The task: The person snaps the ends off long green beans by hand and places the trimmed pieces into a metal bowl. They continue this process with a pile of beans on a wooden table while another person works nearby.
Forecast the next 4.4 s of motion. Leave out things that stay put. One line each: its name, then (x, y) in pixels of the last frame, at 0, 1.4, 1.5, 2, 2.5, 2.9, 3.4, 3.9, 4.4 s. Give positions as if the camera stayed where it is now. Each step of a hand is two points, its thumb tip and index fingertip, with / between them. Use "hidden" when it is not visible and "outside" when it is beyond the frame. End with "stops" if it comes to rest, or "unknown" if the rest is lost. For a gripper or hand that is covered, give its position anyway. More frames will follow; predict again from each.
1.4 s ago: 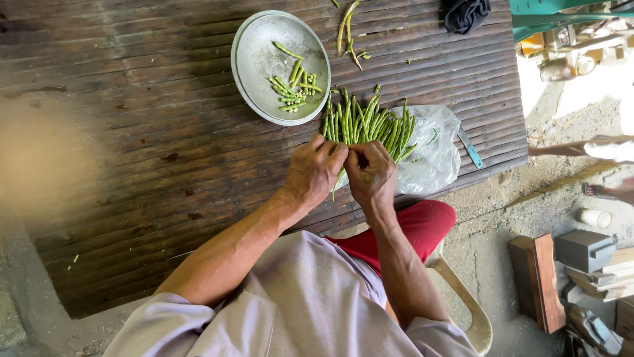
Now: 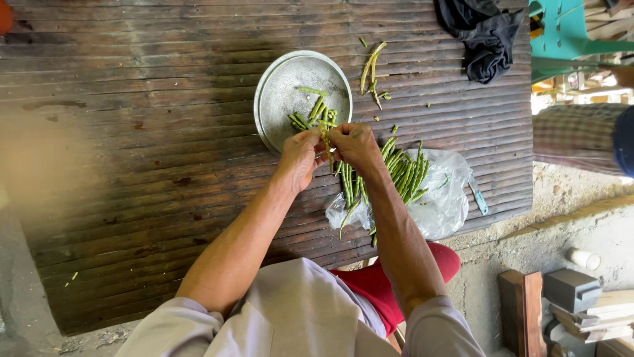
yellowish bean pod: (326, 145) (318, 123) (312, 122) (399, 101) (398, 94) stops
long green bean: hidden hidden hidden hidden hidden (357, 210) (354, 222) (341, 200) (353, 218)
left hand: (326, 124)/(333, 128) (308, 118)/(299, 105) (318, 121)/(300, 104) (307, 107)/(306, 90) (346, 187)/(347, 178) (347, 215)/(346, 215) (344, 227)/(345, 223) (322, 189)/(333, 181) (335, 216)/(351, 205)
right hand: (326, 129)/(327, 141) (322, 129)/(325, 128) (322, 130)/(325, 130) (397, 103)/(420, 83) (380, 187)/(382, 184) (367, 220)/(363, 214) (362, 224)/(354, 225) (385, 227)/(374, 231) (360, 221)/(359, 218)

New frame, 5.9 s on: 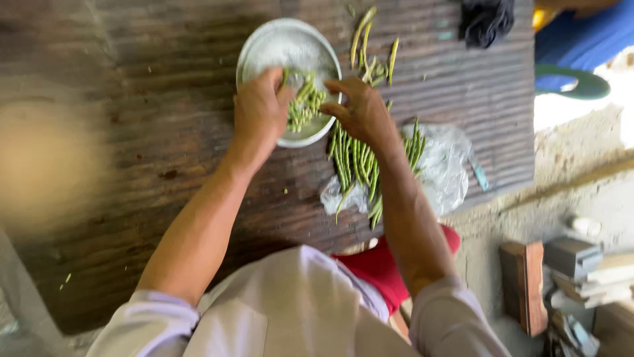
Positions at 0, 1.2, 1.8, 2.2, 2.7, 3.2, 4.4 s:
long green bean: hidden (338, 195) (347, 158) (319, 122) (322, 149) (295, 129) (269, 93)
left hand: (295, 84)/(286, 74) (327, 198)/(325, 196) (343, 164)/(342, 159) (305, 117)/(306, 108) (309, 155)/(312, 135) (272, 120)/(278, 113) (267, 67)/(269, 67)
right hand: (326, 101)/(331, 87) (346, 202)/(349, 192) (370, 162)/(364, 163) (355, 134)/(350, 128) (337, 157)/(337, 153) (390, 110)/(374, 125) (283, 156)/(288, 152)

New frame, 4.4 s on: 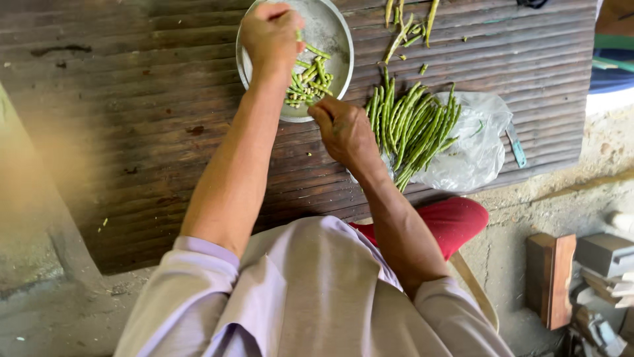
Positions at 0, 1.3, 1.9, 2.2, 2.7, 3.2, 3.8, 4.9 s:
long green bean: hidden (386, 183) (349, 160) (328, 157) (353, 108) (344, 85) (308, 149) (304, 66)
left hand: (299, 9)/(301, 9) (377, 151)/(370, 153) (361, 162)/(357, 161) (353, 167)/(350, 163) (338, 96)/(344, 96) (324, 71)/(328, 62) (328, 148)/(335, 139) (303, 70)/(298, 55)
right hand: (311, 107)/(316, 104) (396, 169)/(382, 171) (372, 169)/(364, 173) (363, 174)/(366, 174) (413, 118)/(402, 137) (368, 110)/(369, 110) (350, 147)/(346, 150) (329, 93)/(340, 82)

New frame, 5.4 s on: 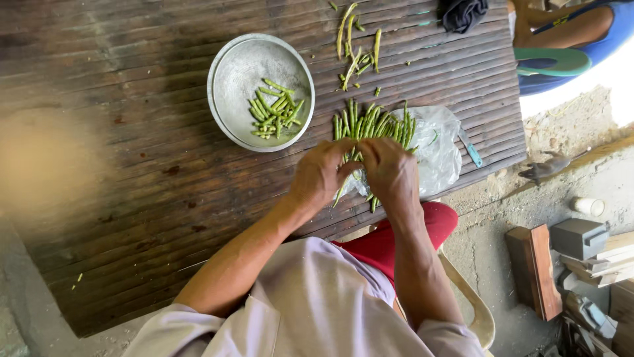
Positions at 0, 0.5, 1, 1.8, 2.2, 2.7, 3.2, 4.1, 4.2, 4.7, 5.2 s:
long green bean: (355, 149) (334, 174) (311, 105) (322, 141) (341, 154) (285, 91) (241, 82) hidden hidden hidden hidden
long green bean: hidden hidden hidden hidden hidden hidden hidden (332, 160) (332, 157) (283, 130) (259, 116)
left hand: (354, 160)/(351, 145) (353, 183)/(358, 173) (272, 101)/(274, 90) (313, 143)/(318, 122) (324, 143)/(328, 143) (259, 74)/(264, 71) (244, 87)/(241, 81) (329, 165)/(330, 157) (324, 160)/(325, 152) (262, 107)/(262, 104) (238, 104)/(240, 97)
right hand: (365, 143)/(365, 144) (368, 179)/(370, 177) (394, 78)/(381, 89) (329, 157)/(325, 155) (359, 164)/(359, 183) (301, 119)/(301, 97) (272, 138)/(275, 127) (336, 159)/(336, 155) (337, 160)/(336, 158) (307, 163)/(310, 159) (292, 129)/(287, 127)

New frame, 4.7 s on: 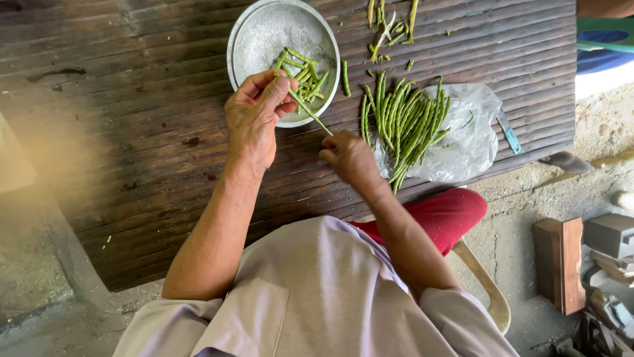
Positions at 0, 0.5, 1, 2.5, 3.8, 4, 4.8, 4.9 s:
long green bean: (305, 107) (280, 91) (279, 81) hidden hidden hidden hidden hidden
long green bean: hidden hidden hidden hidden (393, 139) (371, 153) (337, 61) (339, 67)
left hand: (283, 82)/(284, 77) (258, 77)/(260, 69) (264, 62)/(265, 59) (324, 108)/(315, 90) (384, 142)/(384, 136) (370, 138)/(370, 139) (319, 54)/(316, 47) (319, 57)/(315, 49)
right hand: (328, 143)/(332, 138) (315, 106)/(309, 104) (362, 85)/(353, 78) (378, 114)/(390, 113) (400, 143)/(404, 133) (388, 145)/(389, 144) (359, 91)/(355, 90) (354, 100)/(350, 108)

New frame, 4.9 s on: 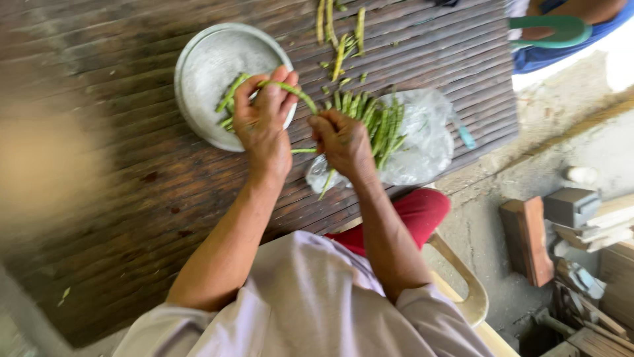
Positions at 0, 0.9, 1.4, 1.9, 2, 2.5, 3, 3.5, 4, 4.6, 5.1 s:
long green bean: (292, 90) (309, 67) (251, 94) (236, 84) (237, 85) (250, 95) hidden hidden hidden hidden hidden
long green bean: (305, 151) (305, 151) (305, 151) (305, 151) (305, 151) (302, 154) (340, 161) (333, 152) (311, 80) (316, 87) (350, 109)
left hand: (270, 85)/(265, 76) (289, 43)/(281, 39) (237, 62)/(246, 70) (226, 65)/(220, 68) (229, 67)/(218, 66) (258, 103)/(250, 91) (334, 165)/(331, 155) (325, 154)/(323, 149) (284, 74)/(284, 63) (324, 101)/(317, 78) (336, 115)/(335, 109)
right hand: (312, 120)/(309, 127) (333, 71)/(315, 82) (283, 120)/(274, 129) (275, 108)/(270, 96) (272, 107)/(269, 94) (309, 150)/(312, 142) (339, 173)/(344, 161) (334, 154)/(335, 147) (371, 71)/(368, 76) (340, 114)/(338, 115) (362, 119)/(353, 133)

